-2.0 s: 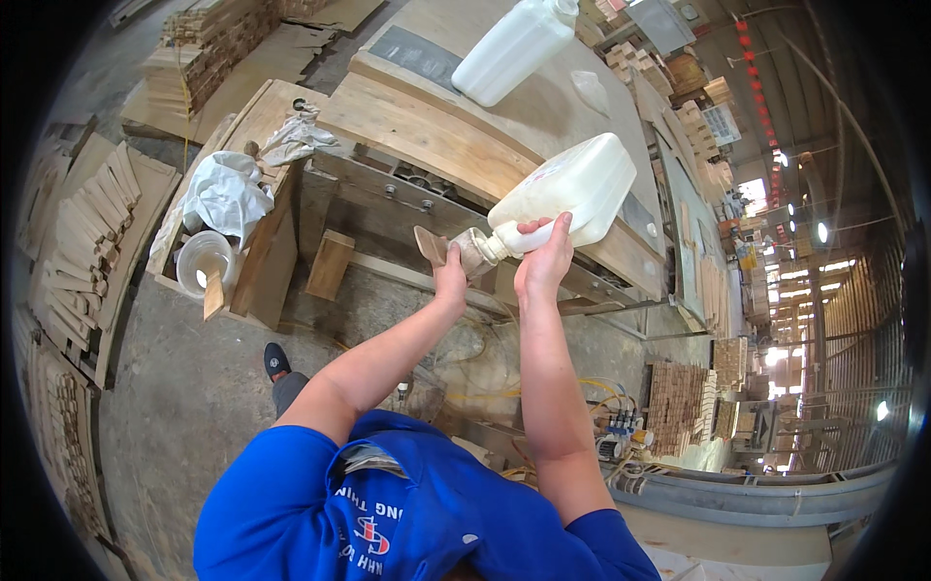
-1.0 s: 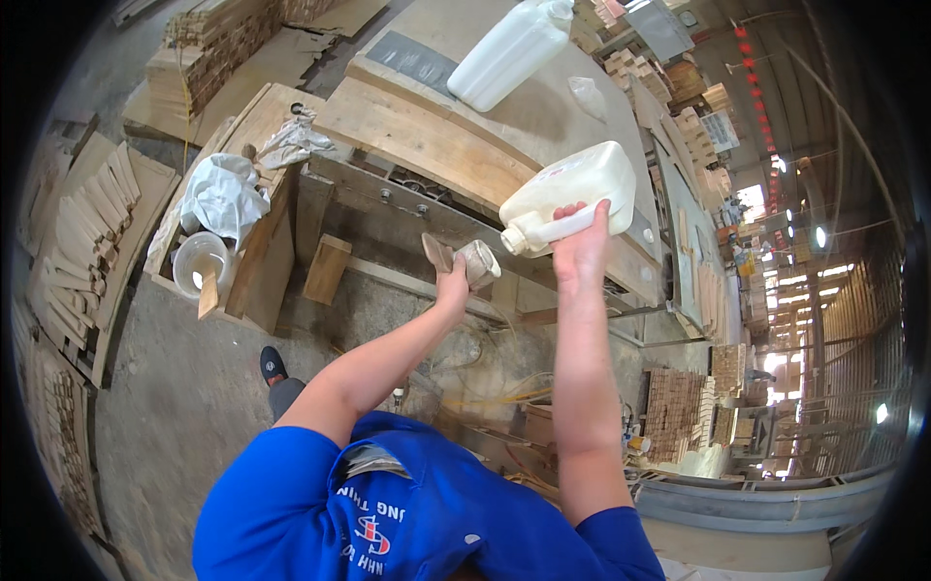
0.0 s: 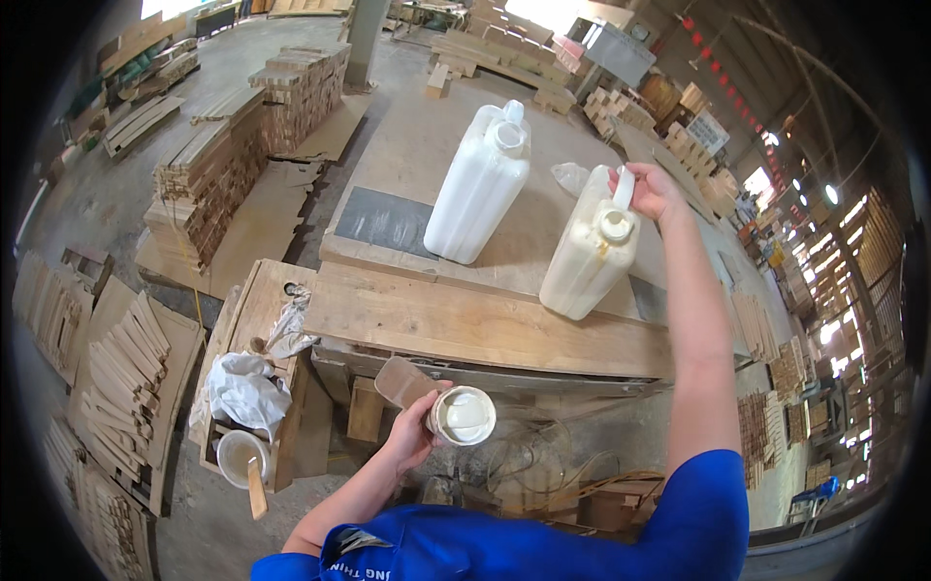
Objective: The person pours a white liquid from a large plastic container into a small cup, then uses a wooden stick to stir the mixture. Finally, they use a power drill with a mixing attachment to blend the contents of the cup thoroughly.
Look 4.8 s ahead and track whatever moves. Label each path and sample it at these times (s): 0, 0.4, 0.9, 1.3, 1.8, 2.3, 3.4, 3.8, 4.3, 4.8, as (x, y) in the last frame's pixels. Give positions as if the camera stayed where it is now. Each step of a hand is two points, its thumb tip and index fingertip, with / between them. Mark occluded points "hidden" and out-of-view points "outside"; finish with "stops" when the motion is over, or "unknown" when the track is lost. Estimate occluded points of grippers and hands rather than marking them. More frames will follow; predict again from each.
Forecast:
cream plastic jug with label: (592, 247) (591, 218) (558, 232) (558, 232) (558, 232) (558, 232) (562, 212) (595, 282) (545, 363) (543, 376)
small cup with flat brown base: (461, 415) (470, 383) (440, 388) (249, 483) (171, 500) (137, 477) (360, 438) (434, 440) (482, 446) (503, 430)
left hand: (431, 393)/(449, 386) (443, 358)/(462, 353) (408, 367)/(441, 360) (207, 465)/(227, 436) (142, 500)/(148, 474) (116, 479)/(124, 458) (321, 427)/(339, 405) (407, 427)/(427, 415) (462, 431)/(475, 429) (477, 420)/(487, 414)
right hand: (624, 160)/(612, 165) (618, 163)/(619, 167) (617, 120)/(616, 114) (446, 395)/(443, 393) (385, 476)/(387, 471) (392, 468)/(390, 462) (588, 146)/(590, 150) (648, 256)/(647, 258) (573, 390)/(567, 393) (565, 427)/(549, 433)

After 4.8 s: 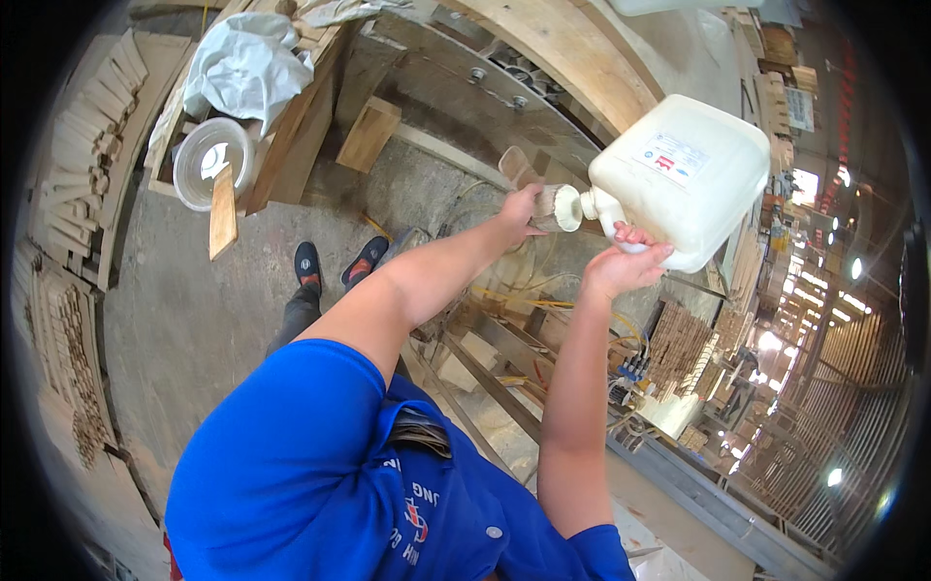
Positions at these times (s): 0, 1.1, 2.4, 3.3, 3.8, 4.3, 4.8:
right hand: (672, 243)/(648, 239) (645, 258)/(617, 244) (645, 260)/(616, 242) (642, 255)/(624, 239) (643, 259)/(621, 239) (650, 258)/(623, 241) (678, 243)/(656, 229)

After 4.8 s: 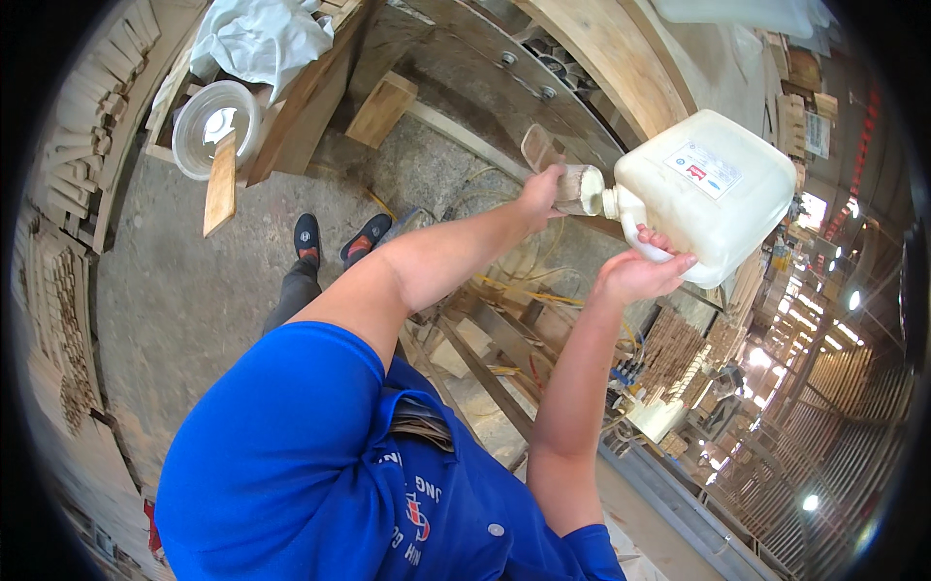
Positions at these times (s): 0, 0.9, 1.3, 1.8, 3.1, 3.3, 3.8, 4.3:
cream plastic jug with label: (704, 195) (703, 203) (703, 200) (702, 203) (703, 196) (707, 200) (752, 180) (760, 135)
small cup with flat brown base: (580, 189) (580, 185) (580, 185) (582, 186) (586, 179) (592, 172) (627, 185) (595, 173)
left hand: (564, 167)/(566, 163) (564, 162)/(565, 157) (565, 164)/(564, 155) (566, 168)/(565, 157) (573, 163)/(559, 146) (582, 158)/(565, 141) (608, 151)/(604, 141) (581, 133)/(599, 130)
right hand: (698, 259)/(676, 242) (670, 270)/(639, 243) (669, 269)/(638, 241) (667, 268)/(636, 244) (699, 251)/(692, 229) (716, 250)/(705, 228) (808, 198)/(798, 179) (854, 156)/(828, 131)

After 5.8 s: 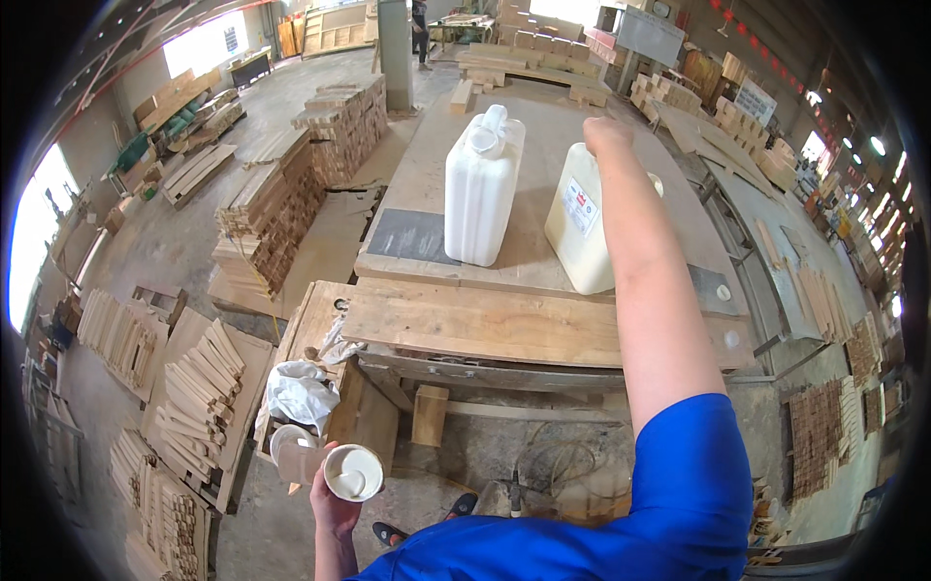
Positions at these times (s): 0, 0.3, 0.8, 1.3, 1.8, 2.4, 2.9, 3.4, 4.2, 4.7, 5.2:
cream plastic jug with label: (586, 218) (603, 239) stops
small cup with flat brown base: (352, 474) (308, 472) (170, 459) (169, 488) (177, 484) (238, 532) (314, 576) outside outside outside outside
flat wooden stirring stick: (294, 485) (294, 485) (294, 485) (308, 480) (324, 496) outside outside outside outside outside outside
left hand: (322, 464)/(335, 445) (281, 466)/(305, 446) (158, 471)/(164, 446) (155, 490)/(164, 476) (161, 479)/(173, 470) (217, 509)/(235, 512) (292, 553)/(314, 561) (299, 569)/outside (307, 558)/(327, 564) (317, 569)/(339, 580) (319, 562)/(341, 573)
right hand: (600, 139)/(595, 133) (594, 105)/(589, 95) (318, 478)/(309, 463) (336, 498)/(341, 493) (349, 527)/(351, 524) outside outside unknown

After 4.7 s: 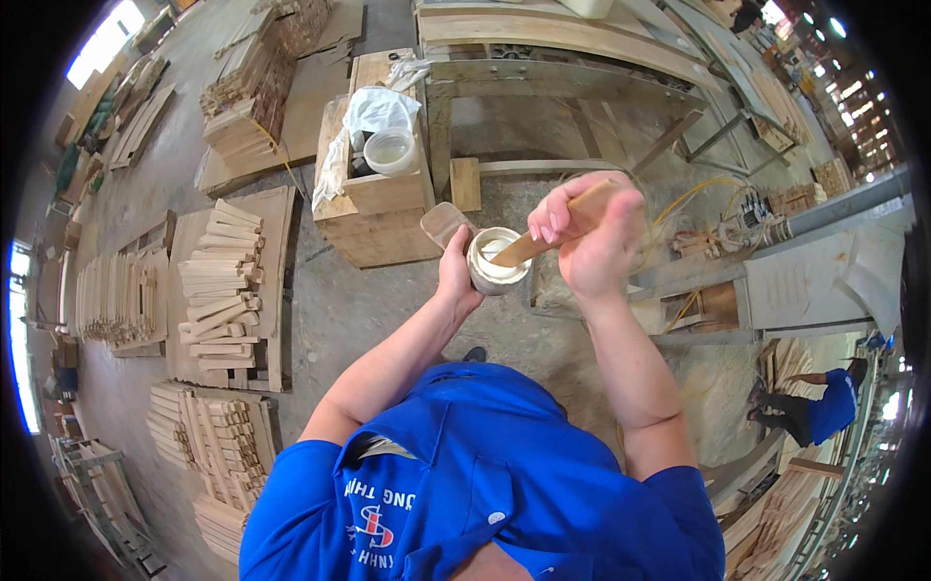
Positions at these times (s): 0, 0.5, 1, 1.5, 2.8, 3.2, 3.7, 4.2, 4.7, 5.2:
small cup with flat brown base: (496, 260) (494, 271) (490, 266) (497, 254) (497, 266) (500, 260) (503, 261) (500, 260) (498, 268) (495, 291)
flat wooden stirring stick: (553, 229) (561, 216) (583, 220) (540, 221) (569, 234) (551, 215) (544, 218) (555, 215) (533, 215) (525, 287)
left hand: (463, 227)/(490, 230) (455, 238)/(482, 241) (444, 240)/(470, 239) (452, 226)/(479, 226) (448, 242)/(471, 243) (452, 234)/(481, 232) (463, 225)/(495, 228) (454, 224)/(483, 228) (472, 222)/(492, 235) (509, 246)/(525, 263)
right hand: (644, 195)/(581, 191) (619, 157)/(583, 168) (669, 182)/(634, 175) (594, 192)/(543, 189) (630, 182)/(605, 182) (620, 171)/(571, 170) (628, 200)/(546, 202) (645, 180)/(581, 181) (586, 191)/(533, 192) (573, 276)/(511, 299)

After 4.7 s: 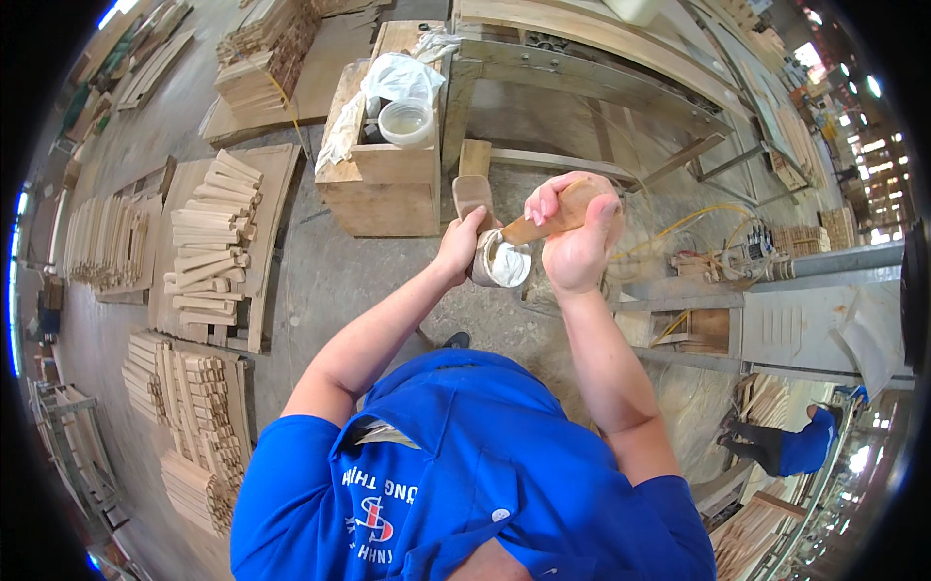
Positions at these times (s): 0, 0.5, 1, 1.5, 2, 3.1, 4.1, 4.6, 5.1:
small cup with flat brown base: (500, 259) (494, 282) (501, 251) (487, 246) (467, 269) (370, 272) (373, 278) (374, 283) (377, 289)
flat wooden stirring stick: (557, 215) (544, 293) (582, 222) (566, 240) (543, 266) (395, 321) (390, 341) (405, 348) (405, 350)
left hand: (481, 208)/(499, 224) (516, 238)/(529, 258) (471, 208)/(495, 219) (448, 217)/(465, 224) (436, 232)/(458, 241) (326, 243)/(355, 239) (331, 253)/(365, 251) (333, 252)/(361, 254) (337, 260)/(367, 260)
right hand: (618, 201)/(559, 190) (599, 292)/(524, 302) (664, 200)/(611, 194) (629, 212)/(608, 219) (586, 266)/(575, 263) (431, 367)/(417, 328) (406, 358)/(397, 369) (414, 369)/(411, 379) (427, 389)/(438, 402)

